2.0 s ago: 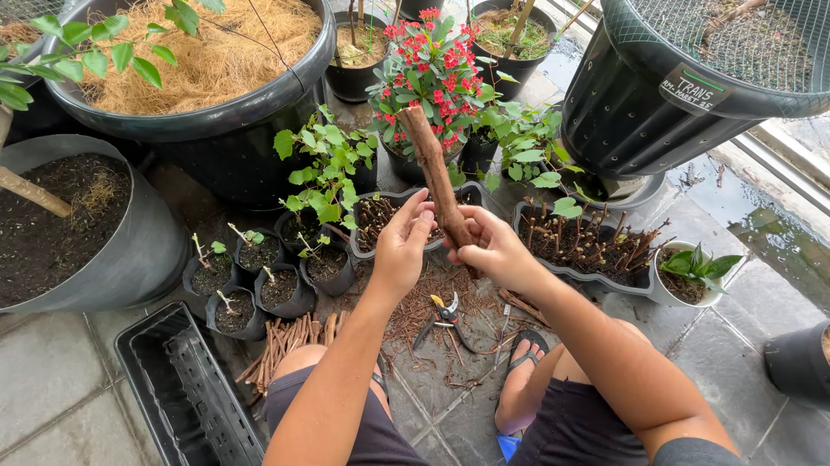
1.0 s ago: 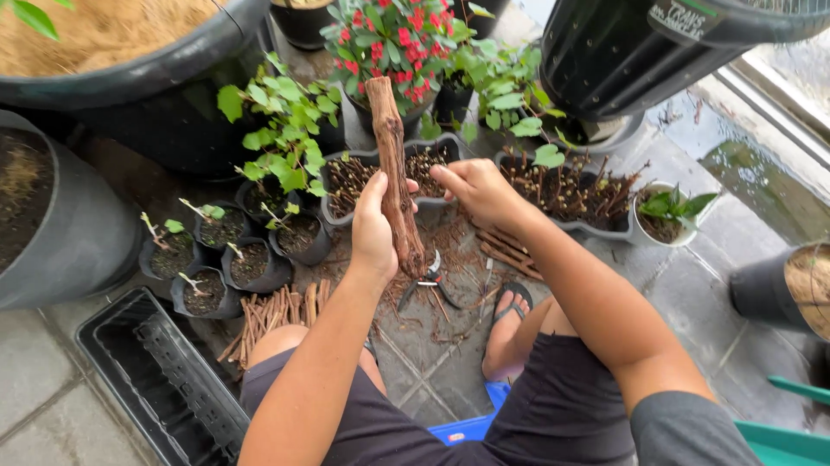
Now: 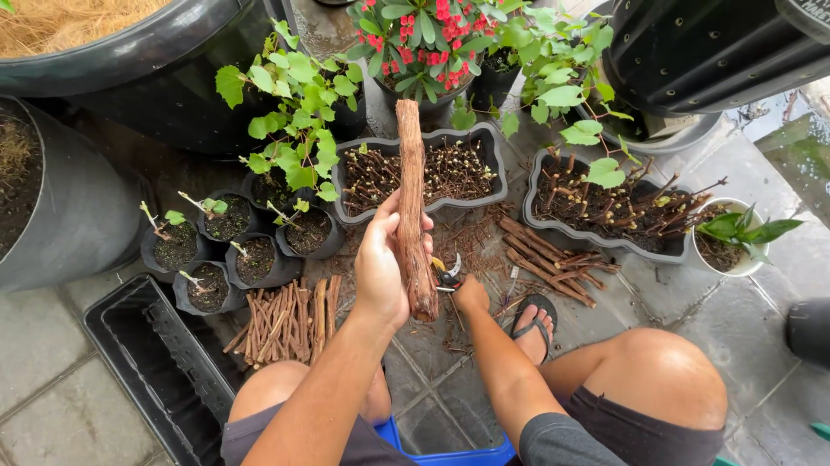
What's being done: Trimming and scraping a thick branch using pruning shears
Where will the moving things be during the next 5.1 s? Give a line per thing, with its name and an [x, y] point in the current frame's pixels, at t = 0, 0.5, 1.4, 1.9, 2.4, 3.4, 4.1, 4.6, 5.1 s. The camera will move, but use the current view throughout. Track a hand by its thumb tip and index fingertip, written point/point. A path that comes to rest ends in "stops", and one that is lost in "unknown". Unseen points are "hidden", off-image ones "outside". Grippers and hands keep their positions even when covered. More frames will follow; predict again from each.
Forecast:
thick brown branch: [412, 210] [405, 210] [388, 223] [382, 214] [409, 213] [380, 222] [377, 210] [366, 213] [368, 215]
pruning shears with yellow blade: [450, 283] [446, 289] [496, 301] [461, 368] [463, 360] [455, 360] [464, 354] [452, 360] [454, 363]
left hand: [396, 214]/[410, 190] [390, 218]/[403, 191] [374, 229]/[387, 210] [364, 226]/[379, 206] [396, 238]/[404, 213] [366, 233]/[379, 213] [359, 229]/[383, 210] [357, 228]/[382, 222] [359, 229]/[385, 225]
right hand: [456, 291]/[461, 284] [452, 287]/[451, 275] [503, 247]/[491, 221] [446, 308]/[456, 317] [443, 294]/[459, 312] [447, 305]/[460, 323] [455, 299]/[467, 315] [445, 307]/[457, 328] [441, 313]/[455, 333]

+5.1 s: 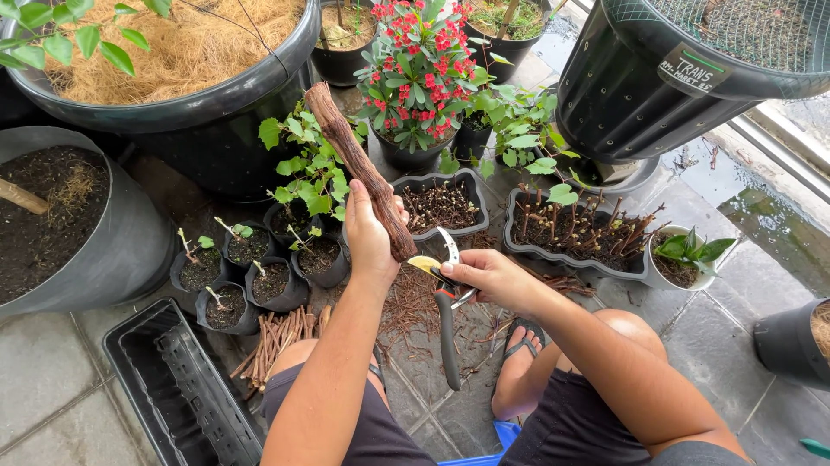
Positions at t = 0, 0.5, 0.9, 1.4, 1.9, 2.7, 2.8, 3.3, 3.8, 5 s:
thick brown branch: [364, 171] [387, 182] [406, 199] [390, 205] [400, 184] [419, 190] [423, 192] [429, 189] [437, 199] [457, 210]
pruning shears with yellow blade: [449, 289] [448, 292] [463, 262] [450, 283] [467, 267] [462, 267] [464, 262] [463, 260] [475, 242] [478, 241]
left hand: [356, 184]/[382, 181] [375, 188]/[399, 193] [395, 201]/[413, 210] [380, 202]/[398, 208] [387, 189]/[411, 193] [412, 203]/[425, 184] [416, 206]/[428, 189] [439, 236]/[428, 180] [447, 226]/[435, 187] [453, 230]/[456, 200]
right hand: [437, 266]/[451, 285] [435, 269]/[452, 287] [463, 235]/[468, 256] [441, 263]/[456, 280] [462, 239]/[464, 264] [457, 243]/[469, 264] [463, 242]/[476, 260] [467, 238]/[480, 254] [481, 224]/[490, 237] [478, 217]/[484, 238]

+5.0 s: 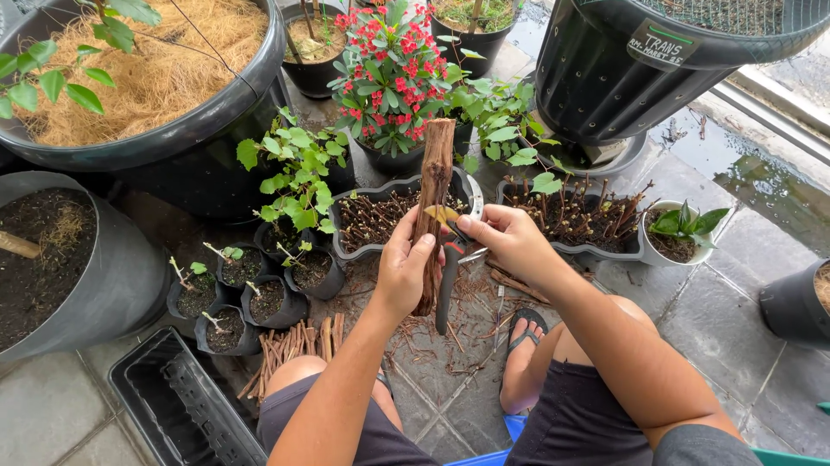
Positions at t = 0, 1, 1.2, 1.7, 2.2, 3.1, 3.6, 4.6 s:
thick brown branch: [432, 214] [428, 231] [427, 230] [431, 235] [431, 240] [405, 214] [418, 212] [423, 222]
pruning shears with yellow blade: [455, 242] [457, 248] [455, 255] [457, 250] [460, 247] [453, 267] [453, 266] [455, 272]
left hand: [429, 234]/[430, 203] [430, 229]/[438, 222] [426, 236]/[430, 208] [428, 233]/[436, 207] [437, 225]/[445, 231] [400, 219]/[393, 183] [431, 252]/[400, 191] [430, 247]/[412, 197]
right hand: [452, 219]/[461, 239] [460, 227]/[470, 242] [459, 237]/[473, 251] [458, 229]/[469, 243] [462, 227]/[472, 239] [451, 245]/[465, 261] [445, 243]/[461, 260] [445, 244]/[462, 267]

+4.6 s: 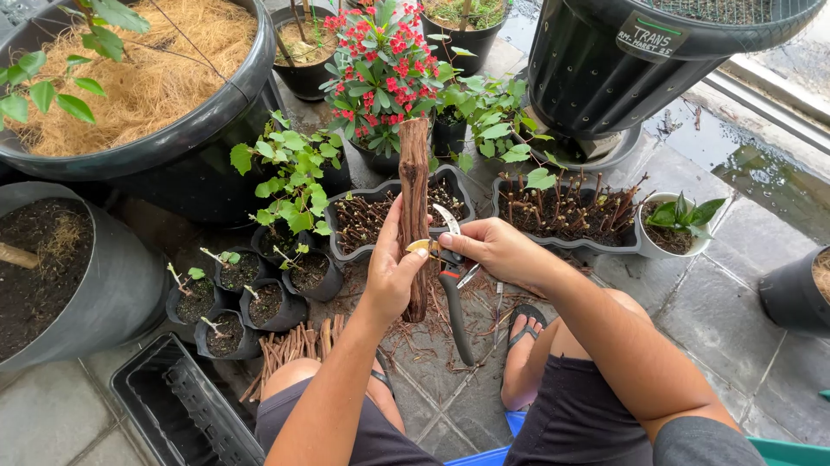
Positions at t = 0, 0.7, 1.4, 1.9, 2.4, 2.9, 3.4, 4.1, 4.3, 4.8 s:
thick brown branch: [415, 220] [418, 220] [422, 226] [423, 229] [420, 230] [421, 236] [419, 235] [417, 228] stops
pruning shears with yellow blade: [449, 269] [451, 257] [452, 256] [454, 253] [449, 253] [453, 248] [451, 255] [448, 261] [450, 256] [451, 267]
left hand: [423, 245]/[404, 196] [423, 241]/[410, 199] [421, 239]/[413, 204] [426, 239]/[423, 214] [420, 239]/[412, 205] [427, 234]/[430, 214] [411, 238]/[409, 210] [423, 246]/[404, 199] stops
right hand: [437, 241]/[455, 264] [452, 228]/[472, 250] [453, 229]/[471, 251] [455, 226]/[475, 245] [452, 226]/[475, 246] [456, 224]/[477, 245] [451, 223]/[466, 250] [448, 234]/[468, 255] [449, 230]/[471, 252] [445, 240]/[469, 260]

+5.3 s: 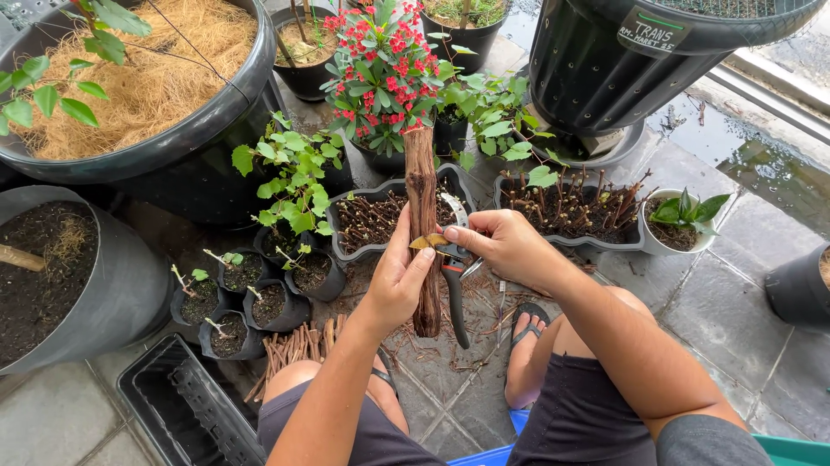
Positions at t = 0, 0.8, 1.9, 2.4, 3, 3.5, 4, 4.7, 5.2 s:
thick brown branch: [423, 229] [424, 243] [415, 255] [408, 230] [416, 227] [416, 238] [417, 247] [415, 235] [420, 237]
pruning shears with yellow blade: [453, 260] [455, 251] [472, 217] [448, 272] [450, 260] [449, 257] [451, 252] [451, 270] [453, 261]
left hand: [427, 249]/[410, 196] [429, 241]/[428, 217] [408, 233]/[424, 229] [413, 230]/[402, 188] [427, 244]/[404, 195] [423, 240]/[416, 208] [426, 234]/[427, 220] [417, 261]/[401, 206] [422, 248]/[408, 203]
right hand: [450, 233]/[474, 254] [457, 221]/[476, 243] [482, 187]/[489, 217] [439, 245]/[464, 265] [449, 230]/[469, 253] [451, 226]/[473, 247] [454, 222]/[477, 244] [445, 241]/[467, 263] [449, 230]/[472, 255]

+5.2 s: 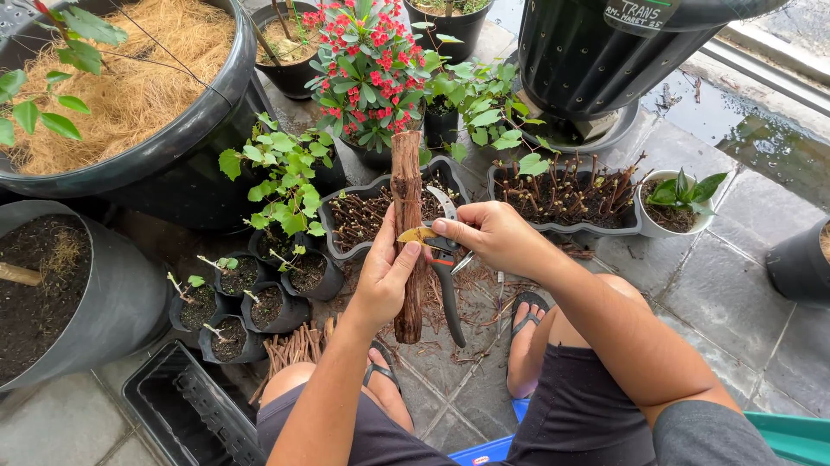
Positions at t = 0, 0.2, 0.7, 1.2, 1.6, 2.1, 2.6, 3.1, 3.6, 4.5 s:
left hand: [410, 243]/[395, 198] [411, 238]/[400, 196] [414, 232]/[421, 213] [410, 254]/[387, 200] [419, 250]/[384, 199] [416, 240]/[390, 198] [414, 233]/[406, 203] [396, 232]/[405, 203] [395, 225]/[417, 224] [403, 239]/[390, 192]

